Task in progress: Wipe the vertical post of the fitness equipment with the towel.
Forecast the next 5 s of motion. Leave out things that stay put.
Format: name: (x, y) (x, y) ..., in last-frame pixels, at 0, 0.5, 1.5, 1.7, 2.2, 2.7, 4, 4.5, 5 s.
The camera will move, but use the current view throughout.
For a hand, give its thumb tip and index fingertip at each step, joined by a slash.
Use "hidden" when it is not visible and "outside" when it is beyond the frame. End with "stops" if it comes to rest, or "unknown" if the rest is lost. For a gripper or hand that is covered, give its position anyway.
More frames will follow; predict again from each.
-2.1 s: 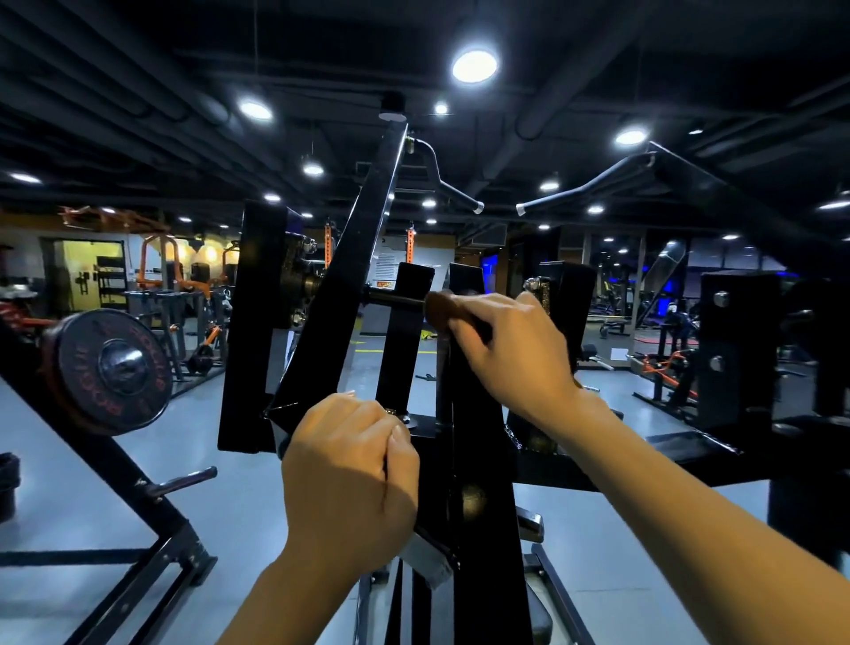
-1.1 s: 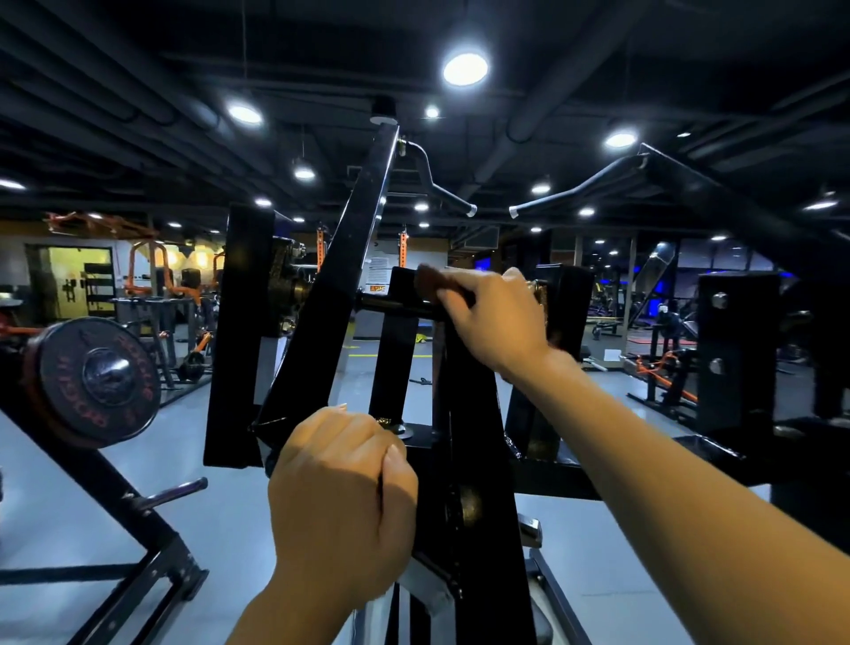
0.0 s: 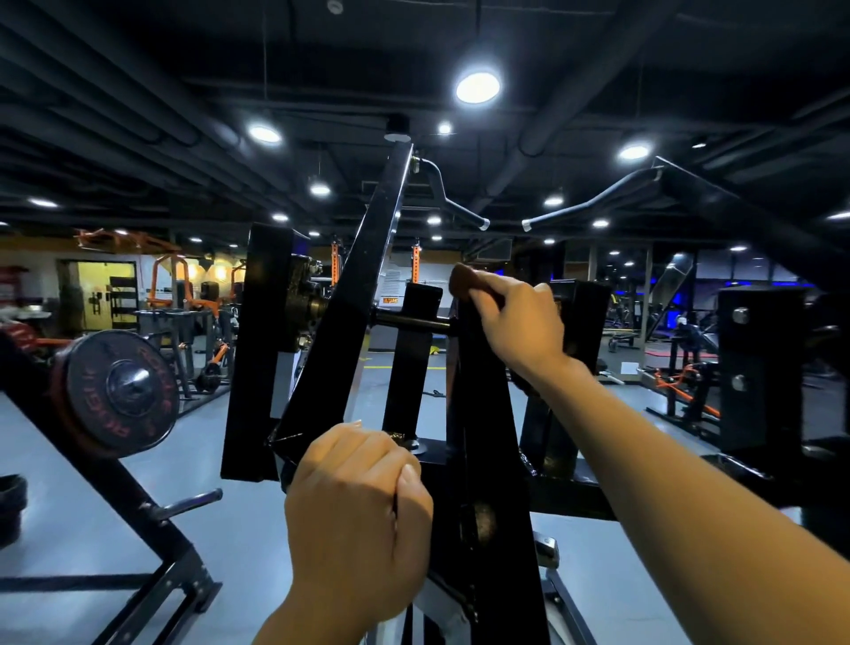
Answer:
brown towel: (465, 282) (459, 333) (472, 361) (482, 382) (468, 394) (488, 490) (497, 511) outside (533, 533)
left hand: (399, 460)/(412, 491) (398, 459)/(412, 491) (397, 461)/(404, 492) (396, 463)/(404, 493) (390, 457)/(400, 490) (390, 455)/(399, 490) (387, 451)/(392, 493) (388, 449)/(391, 503) (390, 449)/(390, 505)
right hand: (473, 288)/(466, 269) (474, 338)/(459, 311) (488, 375)/(475, 342) (504, 394)/(486, 359) (486, 409)/(468, 373) (514, 522)/(488, 461) (516, 540)/(492, 476) outside/(509, 595) (564, 555)/(536, 497)

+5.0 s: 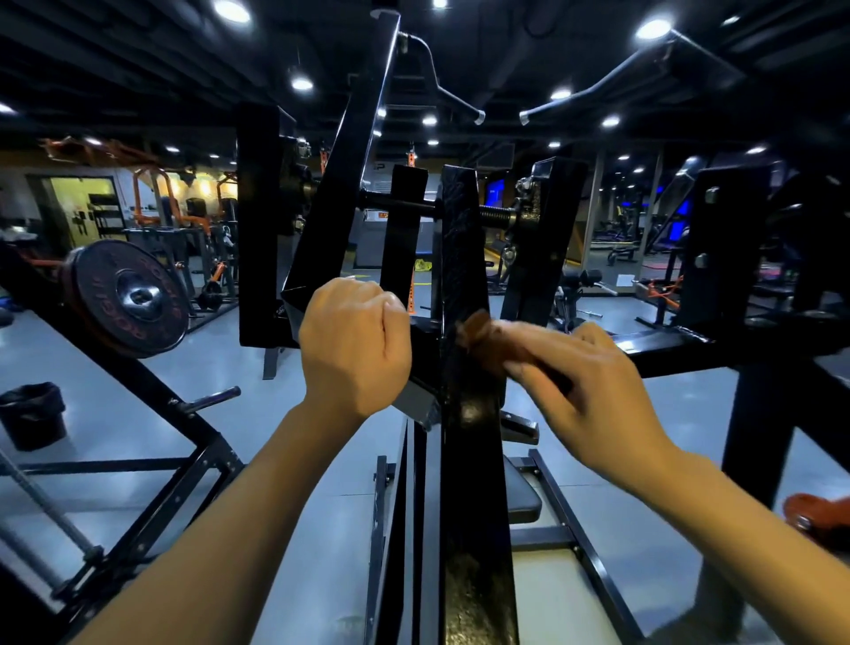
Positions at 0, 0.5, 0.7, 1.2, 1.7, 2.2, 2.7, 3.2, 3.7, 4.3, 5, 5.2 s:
brown towel: (491, 347) (593, 380) (570, 334) (572, 310) (524, 307) (526, 290) (455, 335) (447, 405) (457, 325) (461, 339) (450, 312) (437, 290)
left hand: (379, 292)/(382, 338) (399, 291)/(402, 327) (484, 299)/(474, 319) (538, 304)/(534, 340) (505, 305)/(502, 284) (418, 250)/(421, 291) (384, 279)/(377, 336) stops
right hand: (514, 361)/(495, 321) (599, 312)/(574, 318) (594, 272)/(548, 279) (600, 272)/(566, 266) (517, 336)/(547, 213) (530, 319)/(515, 262) (472, 340)/(459, 304) (472, 423)/(447, 387) (479, 334)/(462, 304) (487, 345)/(465, 323) (476, 319)/(457, 297) (458, 301)/(441, 277)

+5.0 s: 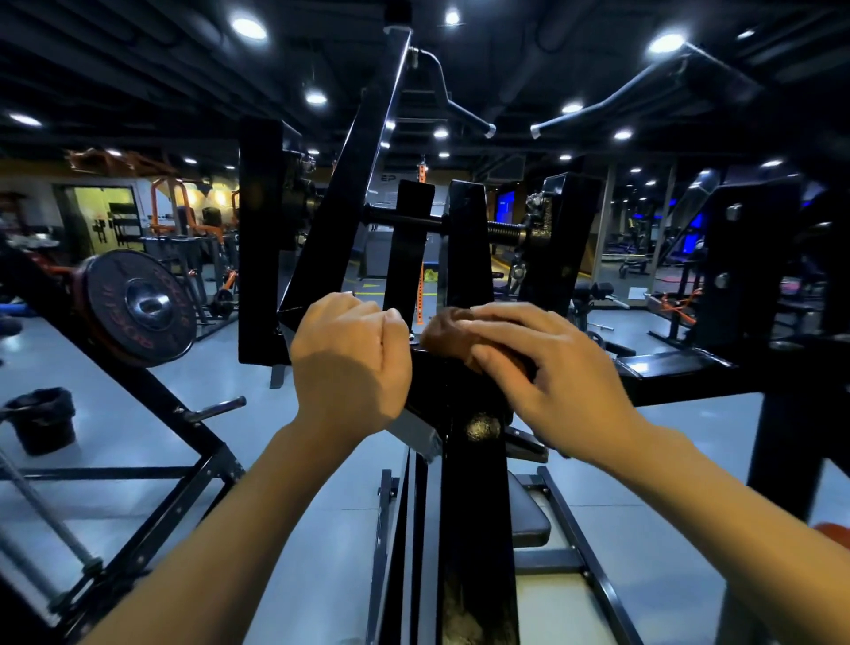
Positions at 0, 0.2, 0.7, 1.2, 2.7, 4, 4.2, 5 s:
brown towel: (454, 336) (441, 313) (471, 327) (460, 271) (440, 233) (455, 204) (440, 211) (442, 185)
right hand: (482, 345)/(462, 320) (462, 324)/(445, 298) (497, 335)/(476, 312) (477, 279)/(461, 260) (455, 232)/(442, 220) (468, 199)/(458, 193) (453, 207)/(441, 201) (450, 182)/(441, 177)

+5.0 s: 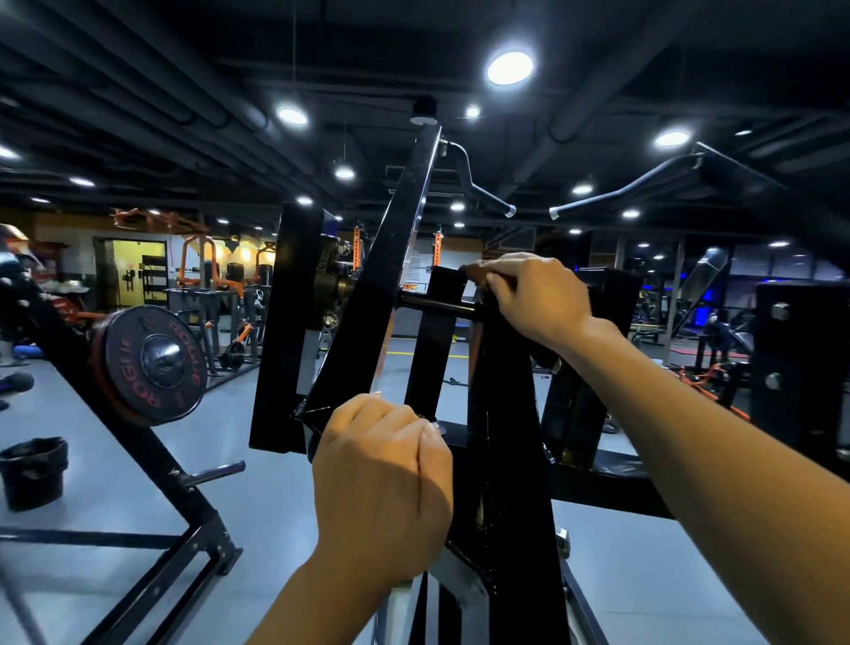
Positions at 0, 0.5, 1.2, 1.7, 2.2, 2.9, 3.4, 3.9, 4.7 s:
brown towel: (478, 275) (476, 311) (482, 406) (491, 445) (498, 516) outside outside hidden hidden
left hand: (418, 422)/(420, 465) (415, 424)/(420, 463) (407, 419)/(415, 464) (406, 419)/(407, 457) (409, 424)/(413, 473) (448, 548)/(454, 513) outside unknown
right hand: (487, 273)/(476, 267) (486, 311)/(469, 297) (502, 404)/(477, 378) (514, 449)/(484, 418) (530, 516)/(497, 478) outside outside unknown

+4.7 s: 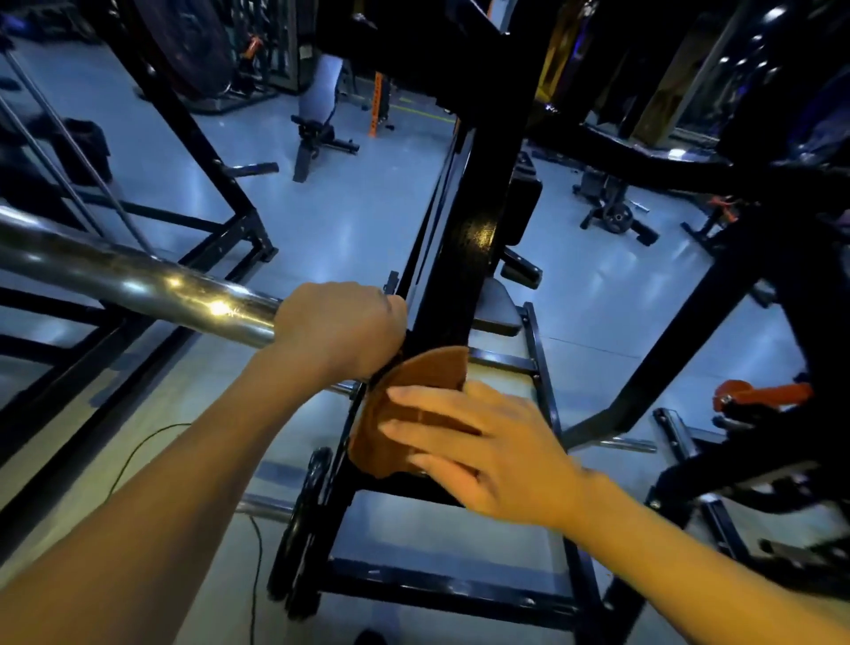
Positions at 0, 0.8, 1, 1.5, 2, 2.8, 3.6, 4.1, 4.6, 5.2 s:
brown towel: (405, 412) (574, 369) (632, 385) (675, 414) (657, 425) (631, 380) (651, 311) (649, 310) (621, 318) (633, 294)
left hand: (376, 312)/(377, 316) (521, 260)/(523, 236) (612, 327)/(613, 342) (658, 405)/(659, 392) (613, 428)/(599, 415) (622, 347)/(620, 358) (651, 281)/(644, 283) (656, 259)/(639, 270) (600, 285)/(592, 286) (631, 279)/(623, 278)
right hand: (414, 442)/(388, 412) (591, 315)/(556, 327) (647, 339)/(622, 341) (697, 389)/(658, 382) (691, 396)/(671, 397) (656, 390)/(653, 377) (673, 287)/(657, 287) (675, 296)/(650, 312) (652, 304)/(653, 292) (651, 308)/(659, 310)

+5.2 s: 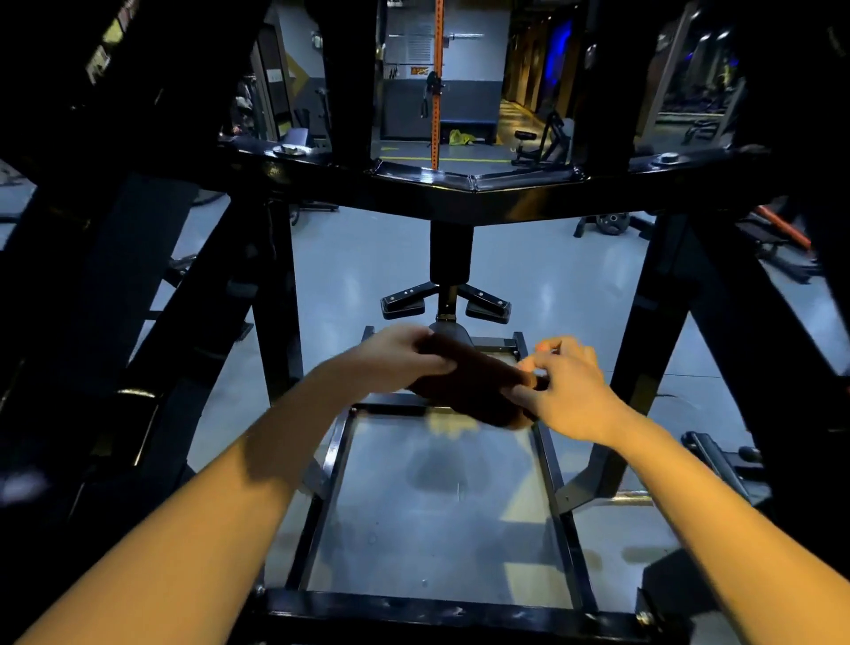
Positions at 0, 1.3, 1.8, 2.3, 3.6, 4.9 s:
brown towel: (473, 380) (477, 308) (555, 143) (537, 160) (475, 176) (478, 165)
left hand: (454, 365)/(454, 360) (443, 244)/(460, 252) (414, 173)/(321, 102) (408, 180)/(322, 124) (404, 178)/(323, 131) (413, 184)/(322, 130)
right hand: (506, 392)/(516, 395) (470, 242)/(451, 280) (558, 157)/(562, 132) (549, 158)/(548, 158) (489, 172)/(480, 171) (482, 156)/(488, 165)

